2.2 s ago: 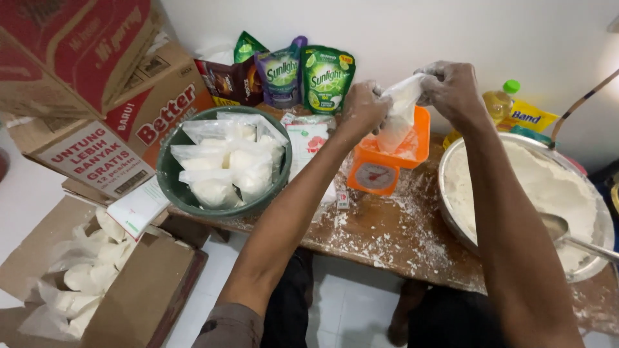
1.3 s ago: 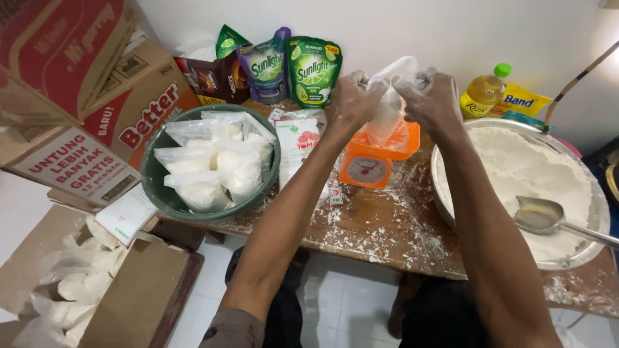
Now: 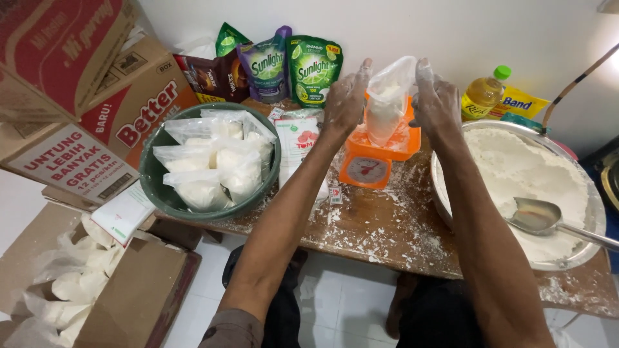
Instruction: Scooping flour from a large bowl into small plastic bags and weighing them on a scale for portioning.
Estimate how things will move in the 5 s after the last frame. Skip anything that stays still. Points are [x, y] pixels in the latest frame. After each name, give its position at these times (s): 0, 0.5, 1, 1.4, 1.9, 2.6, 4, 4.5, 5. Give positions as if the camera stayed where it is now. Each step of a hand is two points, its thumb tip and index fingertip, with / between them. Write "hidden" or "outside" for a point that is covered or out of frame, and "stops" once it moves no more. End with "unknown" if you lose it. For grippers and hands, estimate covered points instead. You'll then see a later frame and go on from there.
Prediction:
small clear plastic bag of flour: [386, 104] [388, 109] [388, 109] [388, 109] [388, 109] [388, 109] [388, 109] [386, 115] [419, 104]
left hand: [368, 62]/[356, 98] [334, 66]/[352, 85] [310, 89]/[312, 87] [308, 111]/[301, 115] [311, 113]/[319, 119] [336, 98]/[344, 105] [350, 82]/[346, 88] [383, 88]/[378, 93] [421, 51]/[414, 63]
right hand: [422, 60]/[408, 95] [450, 90]/[434, 116] [496, 137]/[489, 151] [514, 163]/[508, 183] [499, 160]/[497, 171] [484, 156]/[482, 163] [475, 135]/[468, 144] [400, 90]/[402, 102] [458, 50]/[453, 67]

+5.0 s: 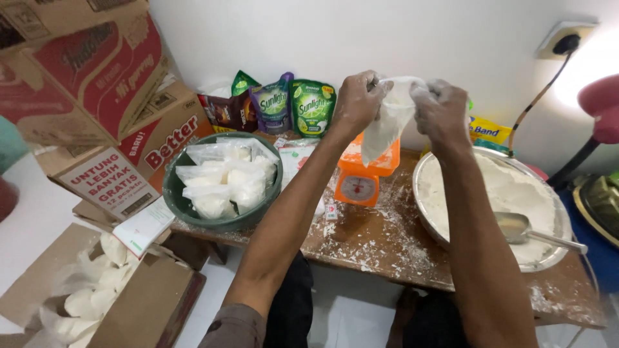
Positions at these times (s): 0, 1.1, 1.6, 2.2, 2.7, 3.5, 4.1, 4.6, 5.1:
small clear plastic bag of flour: [388, 122] [387, 222] [366, 222] stops
left hand: [387, 85]/[384, 93] [388, 210]/[377, 199] [367, 199]/[364, 199] [356, 212]/[353, 202] [360, 198]/[355, 193] [355, 195]/[353, 187] [359, 195]/[354, 184] [355, 193]/[354, 191] [352, 192]/[358, 185]
right hand: [415, 84]/[413, 96] [397, 197]/[392, 200] [386, 202]/[393, 210] [377, 213]/[378, 217] [384, 207]/[383, 202] [384, 201]/[388, 192] [383, 202]/[379, 198] [384, 198]/[386, 190] [385, 197]/[382, 191]

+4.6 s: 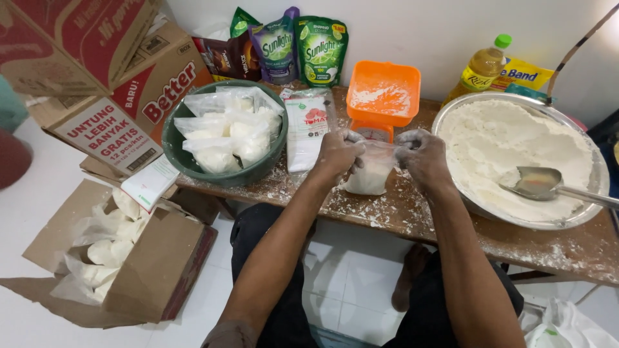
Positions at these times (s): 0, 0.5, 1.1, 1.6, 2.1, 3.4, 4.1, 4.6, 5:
left hand: [363, 144]/[362, 143] [358, 143]/[366, 135] [366, 148]/[368, 145] [364, 141]/[360, 121] [362, 146]/[365, 144] [362, 152]/[361, 152] stops
right hand: [394, 149]/[397, 140] [395, 149]/[392, 143] [397, 149]/[398, 132] [398, 148]/[398, 132] [401, 147]/[402, 128] [413, 135]/[420, 131] [401, 138]/[403, 128] [411, 138]/[406, 122] [405, 158]/[405, 153]

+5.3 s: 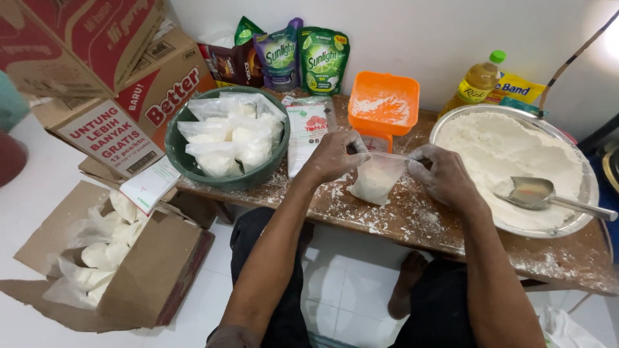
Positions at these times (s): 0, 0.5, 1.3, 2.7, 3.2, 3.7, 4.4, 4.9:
left hand: [364, 159]/[361, 156] [374, 165]/[372, 158] [381, 171]/[373, 149] [366, 149]/[370, 141] [360, 150]/[358, 153] [365, 150]/[365, 149] [361, 150]/[364, 142] [366, 160]/[366, 155]
right hand: [406, 163]/[409, 159] [405, 158]/[410, 145] [383, 180]/[381, 158] [413, 148]/[406, 145] [404, 156]/[404, 145] [398, 156]/[398, 138] [404, 157]/[401, 155] [395, 170]/[393, 151]

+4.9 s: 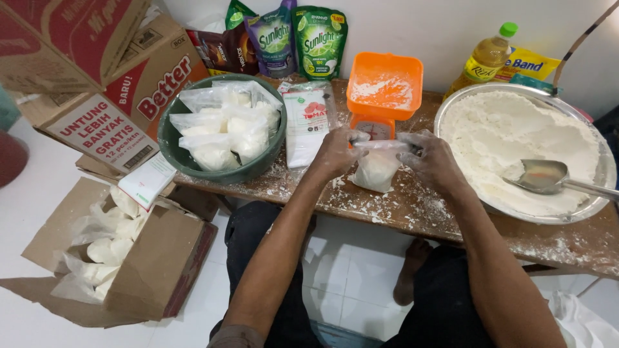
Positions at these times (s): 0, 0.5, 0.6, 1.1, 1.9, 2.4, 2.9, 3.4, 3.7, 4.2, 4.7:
left hand: [366, 149]/[366, 144] [362, 146]/[364, 149] [362, 146]/[364, 148] [370, 151]/[372, 150] [377, 168]/[373, 130] [376, 167]/[372, 129] [376, 167]/[372, 131] [368, 155]/[370, 159] [367, 151]/[367, 160] [364, 150]/[363, 159] [373, 160]/[371, 162]
right hand: [397, 159]/[394, 138] [401, 154]/[400, 152] [401, 155]/[401, 152] [396, 157]/[398, 154] [389, 163]/[392, 164] [389, 163]/[396, 167] [388, 164]/[393, 166] [394, 158]/[393, 161] [398, 157]/[389, 158] [395, 167]/[390, 162] [402, 168]/[397, 159]

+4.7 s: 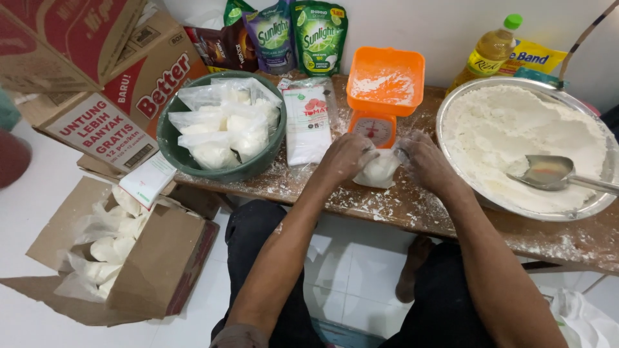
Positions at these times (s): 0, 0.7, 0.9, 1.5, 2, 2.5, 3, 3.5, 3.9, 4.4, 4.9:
small clear plastic bag of flour: [378, 170] [375, 170] [374, 169] [377, 170] [374, 172] [382, 163] [380, 126] [304, 115] [220, 128] [221, 151] [222, 155]
left hand: [372, 157]/[371, 158] [366, 148]/[366, 150] [362, 149]/[365, 144] [370, 160]/[365, 165] [369, 154]/[366, 162] [371, 143]/[371, 142] [364, 101]/[361, 106] [281, 87]/[281, 89] [191, 106]/[188, 110] [194, 142]/[198, 141] [202, 155]/[204, 154]
right hand: [402, 164]/[397, 155] [392, 158]/[395, 162] [389, 157]/[384, 160] [395, 162]/[386, 158] [392, 169]/[395, 165] [396, 151]/[397, 149] [394, 99]/[394, 97] [318, 86]/[323, 84] [235, 104]/[233, 97] [232, 137]/[232, 132] [230, 149]/[232, 147]

